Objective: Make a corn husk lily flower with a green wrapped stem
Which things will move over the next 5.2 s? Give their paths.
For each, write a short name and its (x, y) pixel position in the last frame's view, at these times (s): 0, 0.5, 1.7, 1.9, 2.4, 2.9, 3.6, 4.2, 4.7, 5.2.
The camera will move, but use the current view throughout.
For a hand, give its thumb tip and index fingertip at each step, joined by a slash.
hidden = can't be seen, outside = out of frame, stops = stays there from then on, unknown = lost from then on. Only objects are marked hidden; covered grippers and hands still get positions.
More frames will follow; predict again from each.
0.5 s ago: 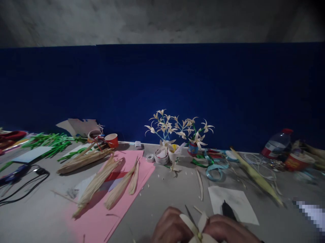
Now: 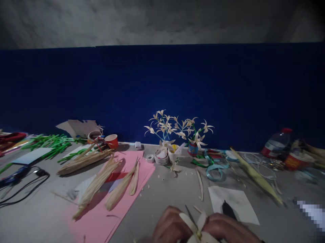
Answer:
corn husk lily flower: hidden (192, 213) (185, 188) (187, 187) (190, 191) (190, 196) (196, 199) (184, 188) (191, 199) (191, 204)

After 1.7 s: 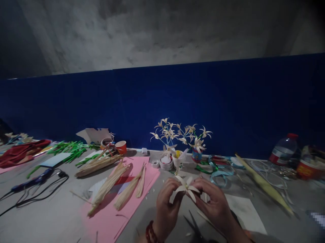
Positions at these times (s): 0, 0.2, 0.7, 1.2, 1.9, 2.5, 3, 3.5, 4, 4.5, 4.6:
corn husk lily flower: (186, 188) (188, 188) (190, 191) (190, 196) (196, 198) (185, 189) (192, 199) (191, 203) (194, 204) stops
left hand: (182, 191)/(184, 196) (185, 193)/(186, 193) (186, 195)/(188, 200) (185, 198)/(187, 204) (187, 202)/(189, 205) (185, 197)/(186, 199) (183, 204)/(187, 204) (186, 206)/(186, 212) (187, 209)/(190, 210) (194, 213)/(189, 215) (195, 214)/(188, 216)
right hand: (190, 192)/(190, 197) (191, 194)/(192, 199) (192, 195)/(194, 201) (192, 197)/(194, 203) (194, 207)/(187, 217) (197, 208)/(193, 209) (197, 207)/(192, 209) (192, 210)/(193, 210) (194, 208)/(195, 213) stops

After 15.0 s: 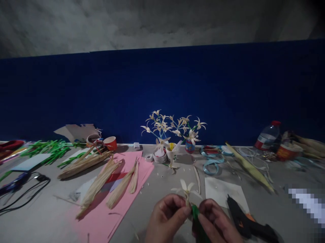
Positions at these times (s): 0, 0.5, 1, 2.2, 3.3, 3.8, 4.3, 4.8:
corn husk lily flower: (187, 193) (187, 195) (190, 196) (191, 200) (194, 199) (196, 198) (196, 200) (196, 197)
green floral tape strip: hidden hidden (196, 218) (178, 220) (180, 220) (179, 222) (196, 227) (196, 226)
left hand: (190, 208)/(184, 211) (192, 209)/(185, 213) (193, 212)/(187, 217) (192, 216)/(190, 221) (194, 219)/(193, 223) (197, 220)/(195, 221) (194, 214)/(194, 217) (196, 211)/(191, 214)

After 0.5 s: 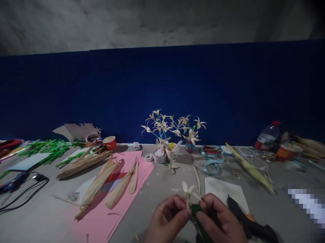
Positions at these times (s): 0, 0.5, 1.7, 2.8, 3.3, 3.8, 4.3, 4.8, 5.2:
corn husk lily flower: (188, 195) (190, 196) (191, 201) (194, 199) (196, 198) (196, 200) (197, 198) (198, 194) (197, 193)
green floral tape strip: hidden (197, 219) (178, 221) (180, 220) (179, 222) (196, 227) (197, 227) (195, 216) (197, 221)
left hand: (193, 210)/(185, 214) (194, 213)/(188, 217) (193, 217)/(191, 221) (195, 220)/(193, 224) (197, 221)/(196, 221) (195, 214)/(195, 218) (197, 212)/(192, 214) (193, 202)/(190, 204) (193, 200)/(189, 200)

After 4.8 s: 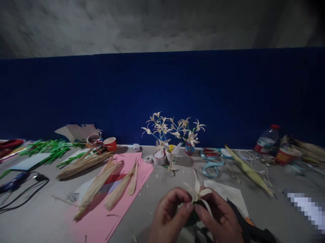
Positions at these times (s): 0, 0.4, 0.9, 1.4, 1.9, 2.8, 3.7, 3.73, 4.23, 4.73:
corn husk lily flower: (197, 196) (195, 195) (191, 192) (189, 193) (186, 193) (185, 191) (185, 196) (184, 196) stops
green floral tape strip: (193, 217) (194, 222) (191, 218) (191, 222) (189, 221) (187, 225) (182, 225) (183, 223) (184, 219) (185, 219)
left hand: (191, 203)/(188, 205) (191, 202)/(188, 202) (188, 200)/(185, 202) (186, 199)/(184, 198) (186, 199)/(182, 197) (186, 199)/(184, 199) (185, 199)/(186, 201) (185, 199)/(185, 201) (182, 199)/(183, 197) (185, 199)/(187, 195)
right hand: (195, 202)/(195, 200) (194, 200)/(195, 199) (193, 198)/(193, 200) (191, 198)/(192, 204) (189, 199)/(189, 204) (189, 196)/(192, 198) (189, 200)/(190, 204) (188, 200)/(190, 205) (188, 197)/(189, 204) (189, 197)/(189, 205)

